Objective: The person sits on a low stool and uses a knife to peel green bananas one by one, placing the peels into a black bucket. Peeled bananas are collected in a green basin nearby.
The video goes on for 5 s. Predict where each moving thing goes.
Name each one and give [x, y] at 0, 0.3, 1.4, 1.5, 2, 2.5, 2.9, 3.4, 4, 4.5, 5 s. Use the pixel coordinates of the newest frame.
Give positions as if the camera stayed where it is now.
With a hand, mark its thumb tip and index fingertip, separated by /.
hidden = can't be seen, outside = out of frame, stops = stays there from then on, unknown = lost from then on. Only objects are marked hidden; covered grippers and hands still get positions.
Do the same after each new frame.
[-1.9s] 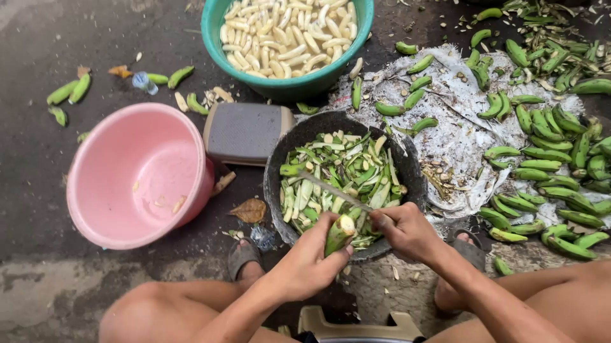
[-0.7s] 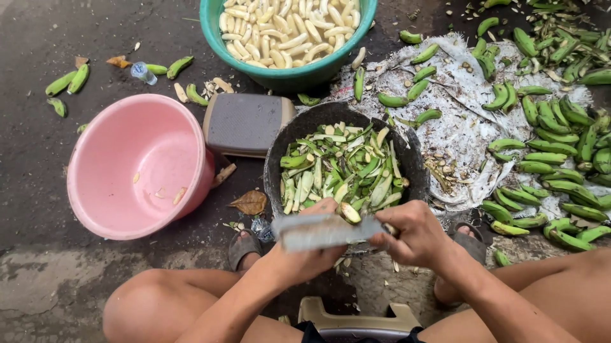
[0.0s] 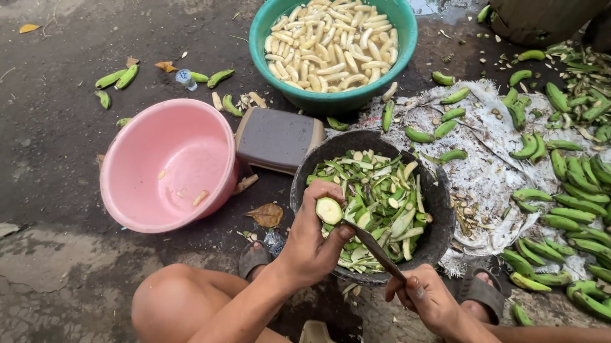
large knife: [376, 251] [374, 251] [362, 232] [366, 228] [392, 180] [377, 186] [386, 179] [403, 167] [384, 171] [386, 175] [378, 172]
green banana: [329, 213] [328, 223] [326, 196] [326, 191] [377, 221] [378, 224] [377, 227] [370, 223] [373, 223] [377, 231] [373, 228]
left hand: [346, 224]/[342, 201] [345, 225]/[334, 205] [305, 188]/[328, 186] [315, 184]/[335, 180] [387, 226]/[377, 203] [384, 229]/[377, 202] [380, 233]/[376, 208] [377, 232]/[368, 205] [379, 246]/[372, 211] [381, 244]/[375, 215] [373, 243]/[373, 214]
right hand: [411, 278]/[387, 302] [403, 275]/[386, 302] [389, 254]/[367, 299] [399, 252]/[372, 294] [378, 240]/[377, 229] [384, 235]/[382, 239] [385, 238]/[384, 240] [385, 225]/[397, 239] [383, 235]/[381, 221] [383, 239]/[378, 248] [381, 234]/[381, 225]

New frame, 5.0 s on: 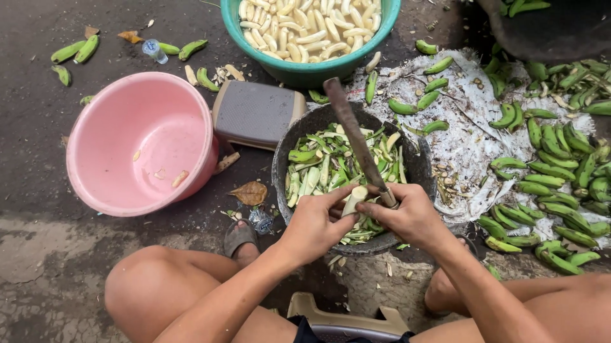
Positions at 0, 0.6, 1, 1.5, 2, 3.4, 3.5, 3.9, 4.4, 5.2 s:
large knife: [359, 145] [358, 140] [346, 147] [340, 148] [339, 153] [363, 129] [356, 134] [320, 201] [346, 161] [346, 158]
green banana: [354, 202] [354, 204] [343, 187] [342, 189] [338, 190] [345, 200] [338, 195] [328, 175] [327, 199] [319, 189]
left hand: [354, 217]/[354, 189] [357, 217]/[359, 191] [351, 197]/[344, 184] [350, 199]/[341, 176] [342, 197]/[338, 180] [348, 197]/[349, 179] [334, 188]/[335, 175] [321, 178]/[325, 159] [327, 183]/[341, 165] [317, 179]/[332, 166]
right hand: [363, 208]/[362, 199] [371, 204]/[369, 214] [348, 205]/[365, 216] [354, 208]/[366, 215] [359, 205]/[373, 212] [369, 201]/[358, 200] [355, 194]/[354, 192] [350, 220]/[368, 221] [373, 187]/[360, 209] [374, 188]/[378, 222]

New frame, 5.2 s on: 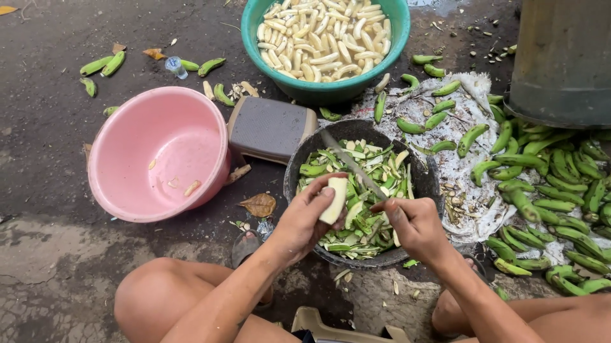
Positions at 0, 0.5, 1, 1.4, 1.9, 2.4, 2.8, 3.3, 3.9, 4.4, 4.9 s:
large knife: [359, 171] [358, 171] [336, 216] [354, 178] [362, 172] [428, 146] [441, 143] [446, 140] [431, 150] [402, 176] [371, 215]
green banana: [333, 200] [329, 196] [330, 193] [337, 205] [339, 232] hidden hidden hidden hidden hidden hidden
green banana: hidden hidden hidden hidden hidden hidden hidden hidden [348, 232] [344, 195] [361, 198]
left hand: [332, 191]/[346, 179] [322, 182]/[335, 173] [318, 184]/[331, 176] [330, 192]/[346, 188] [333, 220]/[343, 223] [360, 194]/[356, 187] [392, 241]/[390, 239] [411, 218]/[412, 205] [340, 239]/[336, 223] [356, 213]/[349, 203] [363, 216]/[358, 233]
right hand: [386, 201]/[389, 235] [381, 204]/[399, 234] [365, 234]/[391, 242] [372, 211]/[395, 233] [385, 208]/[382, 229] [436, 186]/[420, 209] [433, 187]/[428, 210] [436, 183]/[444, 222] [427, 194]/[441, 232] [406, 219]/[400, 212] [401, 239]/[406, 255]

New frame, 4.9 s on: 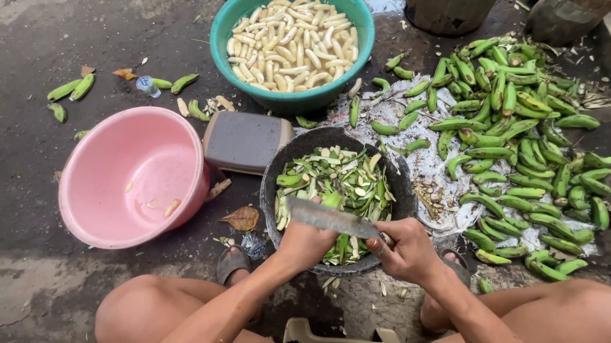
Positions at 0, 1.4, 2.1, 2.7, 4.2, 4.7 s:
large knife: [339, 221] [325, 235] [346, 198] [342, 233] [330, 222] [362, 163]
green banana: [329, 204] [323, 221] [311, 227] [288, 204] [288, 198] [337, 210]
left hand: [334, 222]/[328, 239] [331, 237]/[327, 238] [330, 239]/[320, 216] [305, 211]/[298, 194] [272, 178]/[296, 181] [350, 213]/[337, 193]
right hand: [367, 242]/[377, 257] [352, 248]/[377, 261] [372, 221]/[357, 253] [371, 257]/[353, 285] [355, 241]/[346, 265] [343, 229]/[348, 214]

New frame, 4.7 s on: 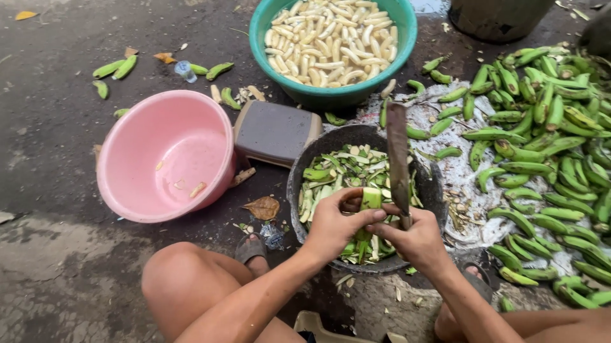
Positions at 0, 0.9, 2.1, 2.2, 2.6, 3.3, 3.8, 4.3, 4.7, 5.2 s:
large knife: [399, 164] [376, 168] [376, 232] [374, 234] [369, 220] [372, 219] [404, 202] [397, 174] [415, 161] [372, 206]
green banana: [369, 208] [371, 211] [339, 188] [338, 189] [343, 187] [340, 174] [333, 171] [377, 208] [353, 209] [334, 182]
left hand: [385, 212]/[371, 191] [373, 206]/[371, 190] [353, 193]/[349, 174] [350, 193]/[345, 174] [351, 187]/[355, 175] [348, 174]/[351, 160] [340, 158]/[327, 147] [392, 212]/[378, 184] [373, 202]/[370, 201] [325, 165]/[331, 163]
right hand: [373, 228]/[378, 213] [379, 214]/[390, 233] [401, 260]/[367, 276] [399, 260]/[366, 280] [399, 247]/[377, 261] [409, 243]/[378, 264] [417, 244]/[394, 269] [383, 223]/[382, 218] [411, 205]/[414, 212] [398, 234]/[360, 256]

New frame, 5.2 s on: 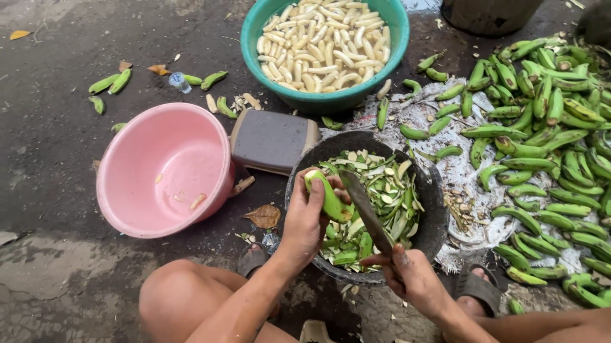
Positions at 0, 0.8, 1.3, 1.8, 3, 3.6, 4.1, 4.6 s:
large knife: [369, 216] [365, 232] [359, 227] [355, 217] [386, 158] [384, 156] [393, 149] [343, 231]
green banana: [327, 196] [318, 194] [321, 198] [325, 195] [369, 214] [375, 215] [365, 221] [335, 198]
left hand: [317, 179]/[324, 176] [331, 198]/[332, 166] [330, 198]/[339, 186] [313, 180]/[331, 180] [381, 211]/[364, 188] [373, 215]/[372, 195] [365, 209]/[365, 196] [314, 183]/[335, 178]
right hand: [396, 246]/[360, 268] [390, 257]/[358, 279] [385, 257]/[360, 278] [383, 245]/[363, 272] [368, 221]/[373, 227] [371, 220]/[381, 230] [381, 216]/[385, 226] [378, 257]/[382, 271]

